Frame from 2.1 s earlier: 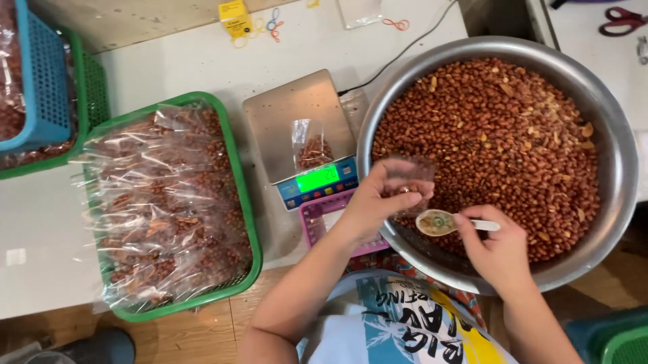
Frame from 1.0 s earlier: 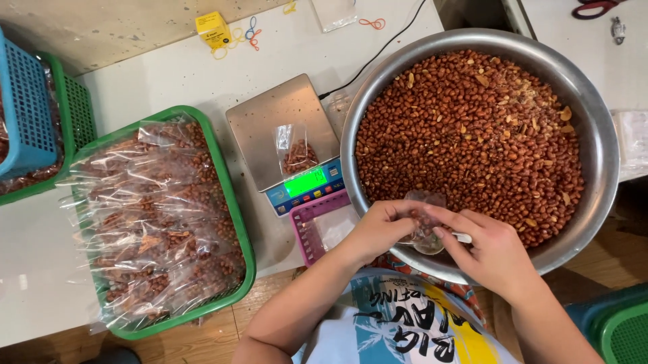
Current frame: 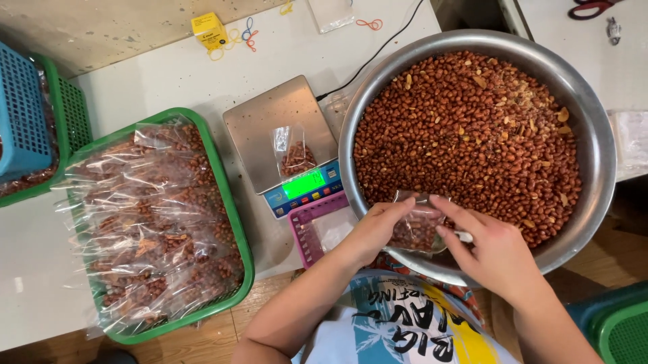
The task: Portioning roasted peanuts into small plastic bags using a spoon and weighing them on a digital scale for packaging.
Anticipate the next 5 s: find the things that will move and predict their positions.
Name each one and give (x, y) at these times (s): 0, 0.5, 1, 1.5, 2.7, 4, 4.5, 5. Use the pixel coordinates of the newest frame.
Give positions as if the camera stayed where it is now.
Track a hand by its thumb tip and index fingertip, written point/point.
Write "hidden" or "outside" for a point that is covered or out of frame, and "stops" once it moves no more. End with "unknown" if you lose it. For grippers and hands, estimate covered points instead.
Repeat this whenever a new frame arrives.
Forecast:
white soup spoon: (451, 239) (449, 245) (458, 230) (443, 222) (438, 197) (455, 201) (439, 190) (454, 208)
small clear peanut bag: (295, 156) (295, 156) (295, 156) (262, 121) (205, 291) (210, 276) hidden hidden
small clear peanut bag: (417, 224) (422, 230) (401, 202) (292, 163) stops
left hand: (413, 201)/(429, 209) (419, 201)/(438, 226) (403, 191)/(417, 202) (249, 129)/(255, 122) (202, 296)/(186, 286) (341, 241)/(348, 224) (349, 222)/(351, 218) (320, 212)/(321, 215)
right hand: (441, 233)/(434, 199) (444, 240)/(425, 210) (462, 230)/(459, 189) (450, 223)/(444, 198) (439, 193)/(442, 174) (453, 191)/(460, 196) (439, 180)/(434, 181) (469, 200)/(459, 202)

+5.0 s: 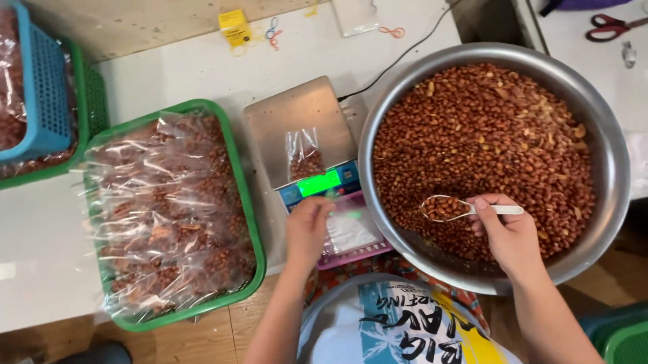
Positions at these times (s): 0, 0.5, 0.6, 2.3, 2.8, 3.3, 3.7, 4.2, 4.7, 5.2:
white soup spoon: (464, 209) (488, 199) (486, 199) hidden hidden hidden (433, 191) (450, 205) (460, 199) (457, 201)
small clear peanut bag: (305, 158) (305, 158) (305, 158) (120, 164) hidden hidden hidden (113, 154) stops
small clear peanut bag: (339, 214) (412, 212) (420, 213) (310, 152) stops
small clear peanut bag: hidden hidden hidden hidden hidden hidden hidden hidden (365, 218) (426, 203)
left hand: (330, 206)/(332, 209) (403, 207)/(403, 205) (411, 207)/(414, 204) (120, 151)/(97, 152) (96, 149)/(66, 149) (347, 216)/(349, 210) (356, 219)/(352, 211) (339, 225)/(344, 216) (372, 209)/(372, 210) (436, 218)/(440, 186)
right hand: (480, 201)/(469, 204) (505, 189)/(494, 193) (496, 195)/(486, 195) unknown

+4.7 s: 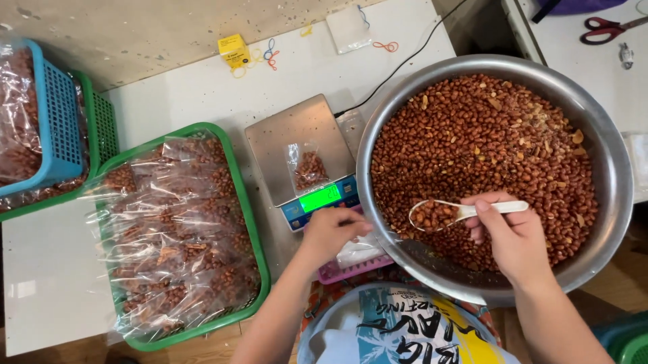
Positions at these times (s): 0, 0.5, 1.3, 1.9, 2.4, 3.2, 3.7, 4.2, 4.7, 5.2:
white soup spoon: (458, 212) (454, 216) (457, 218) (448, 243) (449, 248) (453, 251) (457, 242) (438, 223) (432, 225) (430, 229)
small clear peanut bag: (307, 168) (307, 168) (267, 129) (412, 209) (422, 225) (420, 233) (422, 238) (305, 173) stops
small clear peanut bag: (362, 235) (421, 219) (303, 169) (303, 169) (303, 169) (303, 169) (303, 169) (292, 145) (318, 137) (343, 172)
left hand: (370, 225)/(371, 225) (432, 234)/(437, 200) (273, 134)/(267, 121) (421, 218)/(422, 188) (425, 219)/(433, 207) (428, 214)/(436, 222) (425, 219)/(434, 229) (285, 138)/(284, 132) (296, 140)/(299, 135) (354, 186)/(329, 144)
right hand: (480, 205)/(464, 205) (467, 235)/(455, 222) (469, 229)/(464, 223) (446, 236)/(431, 217) (448, 236)/(431, 221) (457, 241)/(444, 218) (459, 238)/(449, 209) (438, 228)/(432, 221) (439, 219)/(434, 217) (444, 221)/(437, 221)

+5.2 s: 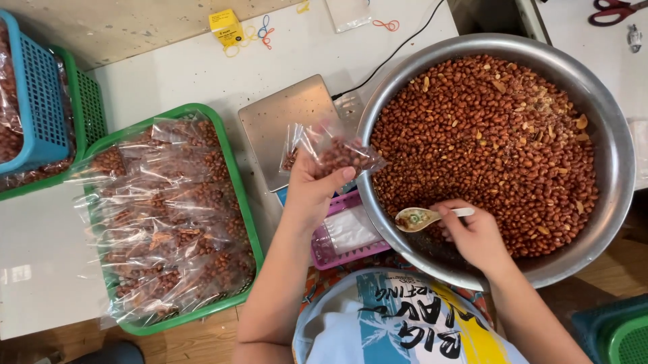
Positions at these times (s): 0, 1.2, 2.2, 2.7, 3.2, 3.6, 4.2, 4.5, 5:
white soup spoon: (429, 216) (483, 182) (441, 205) (445, 202) (457, 201) (463, 204) (486, 205) (471, 214) (528, 180)
small clear peanut bag: (342, 157) (126, 153) (122, 157) stops
small clear peanut bag: hidden hidden hidden hidden (358, 211) (422, 217) (435, 221) (440, 220) (456, 198)
left hand: (353, 171)/(328, 127) (125, 146)/(114, 132) (354, 229)/(348, 215) (356, 225)/(359, 216) (359, 209)/(357, 211) (418, 211)/(419, 205) (434, 214)/(435, 211) (447, 224)/(447, 213) (466, 202)/(470, 194)
right hand: (445, 208)/(437, 208) (498, 189)/(497, 177) (443, 194)/(447, 211) (465, 193)/(450, 197) (480, 195)/(463, 196) (482, 202)/(469, 198) (510, 202)/(496, 197) (483, 219)/(473, 209) (534, 199)/(531, 187)

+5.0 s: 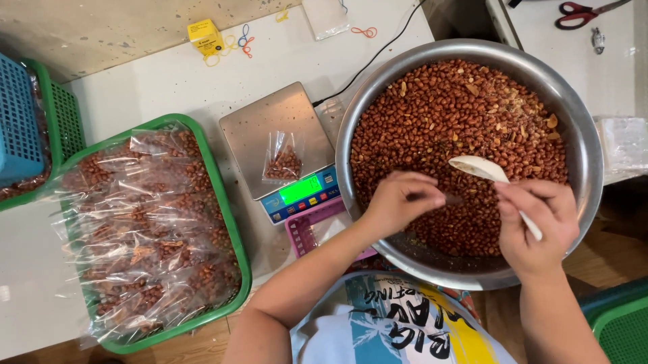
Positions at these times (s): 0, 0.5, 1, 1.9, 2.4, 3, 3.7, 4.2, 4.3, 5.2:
white soup spoon: (496, 180) (458, 201) (441, 203) (418, 220) (440, 231) (428, 225) (418, 218) (414, 203) (419, 206) (432, 201)
small clear peanut bag: (283, 160) (287, 151) (85, 143) hidden hidden hidden hidden hidden hidden hidden
small clear peanut bag: (430, 200) (296, 160) (290, 156) stops
left hand: (441, 203)/(444, 195) (286, 137)/(288, 138) (77, 139)/(66, 147) (319, 260)/(328, 256) (329, 257)/(335, 257) (374, 222)/(385, 200) (328, 243)/(322, 223) (324, 227)/(325, 227) (309, 226)/(314, 230) (375, 215)/(377, 214)
right hand: (503, 198)/(500, 186) (476, 208)/(470, 199) (453, 205)/(453, 197) (428, 222)/(424, 218) (445, 234)/(439, 227) (433, 231)/(433, 223) (411, 210)/(418, 223) (426, 196)/(420, 196) (432, 199)/(425, 200) (445, 198)/(435, 199)

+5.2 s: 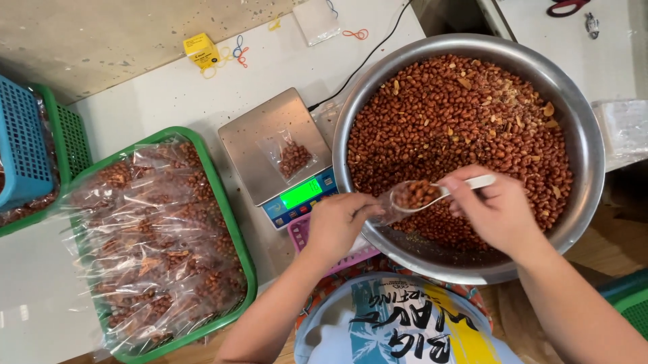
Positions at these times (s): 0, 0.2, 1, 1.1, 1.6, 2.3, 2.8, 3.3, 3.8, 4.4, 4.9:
white soup spoon: (437, 191) (425, 207) (410, 215) (409, 213) (429, 207) (454, 204) (452, 197) (428, 213) (429, 212) (419, 211) (419, 208)
small clear peanut bag: (291, 156) (291, 156) (265, 130) (252, 130) (333, 175) (418, 218) (287, 158) (291, 154) stops
small clear peanut bag: (393, 206) (403, 212) (284, 160) (284, 160) (284, 160) (284, 160) (277, 141) (187, 143) (118, 175) (122, 174) (140, 167)
left hand: (380, 208)/(383, 208) (406, 231)/(409, 202) (268, 133)/(259, 124) (247, 127)/(237, 116) (344, 187)/(311, 153) (418, 242)/(413, 190) (280, 135)/(290, 138) (174, 128)/(171, 124) (118, 169)/(119, 162) (134, 171)/(120, 154) (141, 168)/(153, 152)
right hand: (451, 187)/(440, 188) (437, 213)/(424, 206) (415, 215)/(412, 208) (413, 212)/(410, 207) (443, 201)/(437, 202) (469, 220)/(461, 211) (468, 208)/(466, 206) (440, 216)/(436, 210) (437, 211)/(435, 205) (430, 212)/(426, 204) (430, 214)/(424, 203)

